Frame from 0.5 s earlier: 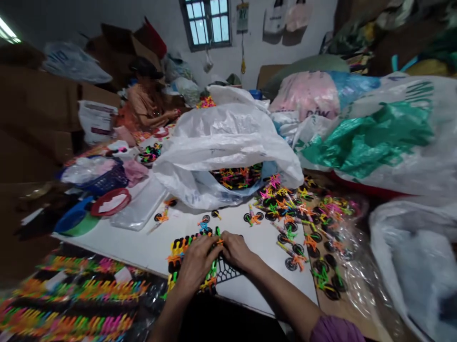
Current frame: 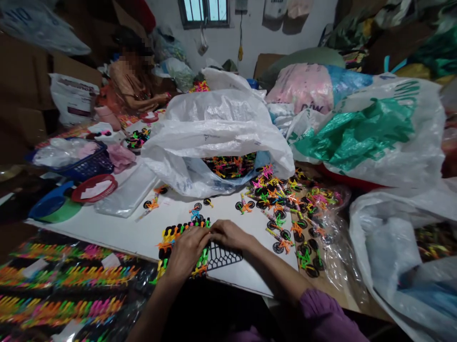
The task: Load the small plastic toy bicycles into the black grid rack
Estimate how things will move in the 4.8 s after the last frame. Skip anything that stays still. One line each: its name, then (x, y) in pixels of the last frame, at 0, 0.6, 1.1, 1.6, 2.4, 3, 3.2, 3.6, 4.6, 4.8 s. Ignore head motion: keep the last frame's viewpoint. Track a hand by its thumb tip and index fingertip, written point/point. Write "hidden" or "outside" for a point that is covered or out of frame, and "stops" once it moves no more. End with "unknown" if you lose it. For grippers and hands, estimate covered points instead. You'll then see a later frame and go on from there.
orange and green toy bicycle: (245, 206) (236, 207) (216, 221) (222, 245) (210, 248) (211, 249) (210, 250) (208, 243) hidden hidden
left hand: (209, 235)/(209, 234) (206, 230)/(205, 231) (222, 222)/(215, 209) (195, 254)/(194, 244) (213, 260)/(213, 251) (216, 259)/(212, 248) (215, 258)/(214, 251) (203, 261)/(212, 253) (167, 261)/(171, 251) (151, 256)/(154, 247)
right hand: (215, 232)/(213, 230) (242, 205)/(243, 204) (226, 231)/(225, 228) (216, 248)/(218, 247) (217, 256)/(212, 257) (219, 259)/(213, 258) (216, 259)/(211, 259) (209, 258)/(208, 254) (244, 230)/(239, 228) (249, 234)/(247, 231)

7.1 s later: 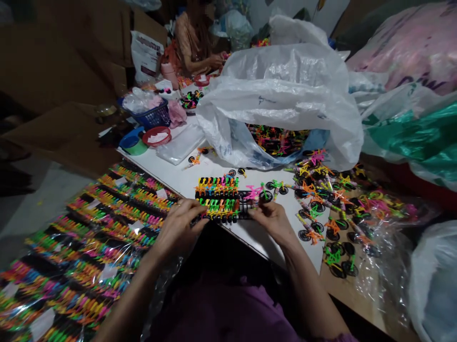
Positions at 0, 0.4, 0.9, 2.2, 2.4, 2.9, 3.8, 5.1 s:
pink toy bicycle: (256, 195) (243, 202) (238, 202) (212, 201) (213, 201) (212, 202) (215, 200) (214, 196)
left hand: (207, 218)/(208, 209) (212, 214)/(217, 215) (211, 215)/(220, 215) (211, 231)/(211, 232) (207, 218)/(211, 211) (209, 214)/(212, 211) (202, 215)/(202, 214) (207, 222)/(208, 221)
right hand: (251, 209)/(258, 215) (237, 219)/(235, 214) (232, 218)/(232, 213) (220, 215)/(224, 214) (219, 214)/(223, 213) (219, 214)/(222, 213) (217, 213)/(221, 209) (217, 211)/(221, 207)

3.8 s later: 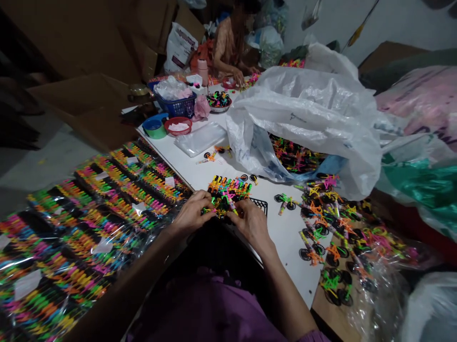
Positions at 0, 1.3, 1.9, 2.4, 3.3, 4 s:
pink toy bicycle: (230, 199) (229, 196) (228, 194) (226, 193) (229, 194) (266, 206)
left hand: (215, 211)/(214, 211) (214, 220)/(217, 219) (218, 217)/(217, 218) (217, 217)/(215, 216) (207, 212)/(208, 211) (216, 207)/(218, 202)
right hand: (230, 212)/(233, 210) (230, 211)/(234, 208) (230, 210)/(234, 206) (231, 209)/(234, 206) (232, 209)/(235, 206) (259, 214)/(254, 213)

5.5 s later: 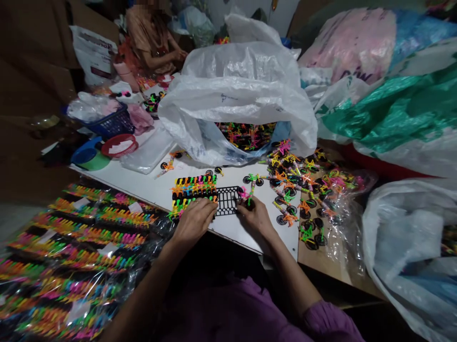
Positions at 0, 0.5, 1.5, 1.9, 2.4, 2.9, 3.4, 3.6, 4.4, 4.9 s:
pink toy bicycle: (245, 196) (227, 181) (223, 184) (215, 181) (213, 180) (215, 182) (213, 184) (214, 184) hidden hidden
green and yellow toy bicycle: (253, 181) (253, 181) (253, 181) (253, 179) (241, 185) (232, 206) (222, 210) (221, 208) hidden hidden
left hand: (215, 212)/(218, 207) (213, 193)/(215, 185) (226, 190)/(227, 190) (222, 189)/(223, 188) (222, 188)/(222, 188) (217, 217)/(221, 212) (224, 217)/(227, 214) (222, 218)/(225, 215) (204, 191)/(205, 189) (204, 192)/(207, 191)
right hand: (239, 205)/(240, 204) (222, 191)/(221, 190) (224, 195)/(221, 194) (248, 185)/(250, 184) (247, 191)/(250, 192) (222, 213)/(220, 211) (224, 216)/(221, 214) (223, 215)/(221, 215) (214, 189)/(212, 185) (204, 190)/(205, 190)

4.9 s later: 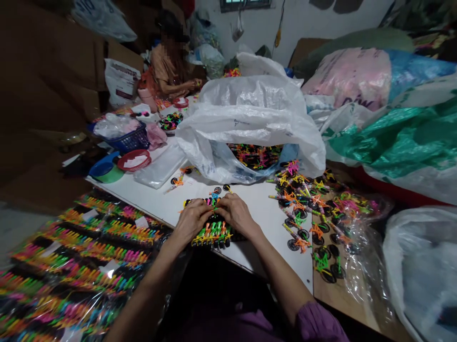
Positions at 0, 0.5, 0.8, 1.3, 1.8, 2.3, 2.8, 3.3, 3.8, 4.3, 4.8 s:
orange and blue toy bicycle: hidden (279, 189) (272, 199) (272, 208) (252, 206) (234, 206) (231, 202) (235, 202) (234, 203) (234, 204) hidden
orange and yellow toy bicycle: hidden hidden hidden hidden hidden hidden hidden hidden (279, 201) (263, 208) (246, 222)
left hand: (214, 211)/(217, 209) (195, 215)/(196, 207) (198, 212)/(200, 210) (201, 214)/(200, 210) (235, 211)/(236, 210) (237, 213)/(237, 205) (237, 210)/(238, 208) (236, 216)/(236, 211) (236, 214)/(235, 210) (234, 213)/(235, 212) (230, 206)/(231, 203)
right hand: (214, 209)/(215, 209) (277, 193)/(274, 193) (265, 213)/(261, 212) (265, 219)/(265, 218) (260, 218)/(262, 208) (235, 216)/(233, 213) (234, 213)/(231, 210) (259, 204)/(257, 198) (268, 207)/(264, 207) (262, 217)/(265, 217) (240, 231)/(237, 227)

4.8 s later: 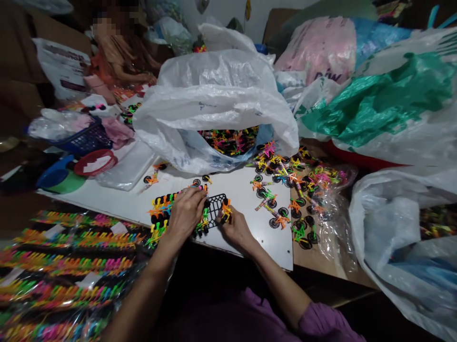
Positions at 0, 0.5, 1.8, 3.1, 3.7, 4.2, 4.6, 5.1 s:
orange and yellow toy bicycle: (226, 210) (211, 216) hidden hidden hidden hidden hidden hidden
orange toy bicycle: hidden hidden (240, 179) (215, 190) (212, 194) (209, 189) (209, 189) (211, 193)
green and orange toy bicycle: (269, 198) (269, 198) (243, 196) (243, 197) (243, 197) (241, 196) (238, 190) (219, 218)
left hand: (203, 197)/(206, 194) (213, 226)/(217, 221) (209, 209)/(207, 197) (207, 196)/(210, 193) (214, 199)/(214, 196) (212, 197)/(214, 196) (213, 196)/(213, 196) (208, 214)/(213, 206)
right hand: (220, 220)/(217, 216) (217, 224)/(211, 221) (241, 187)/(243, 185) (215, 200)/(210, 196) (213, 201)/(209, 199) (240, 208)/(244, 203) (236, 203)/(239, 202) (220, 223)/(216, 222)

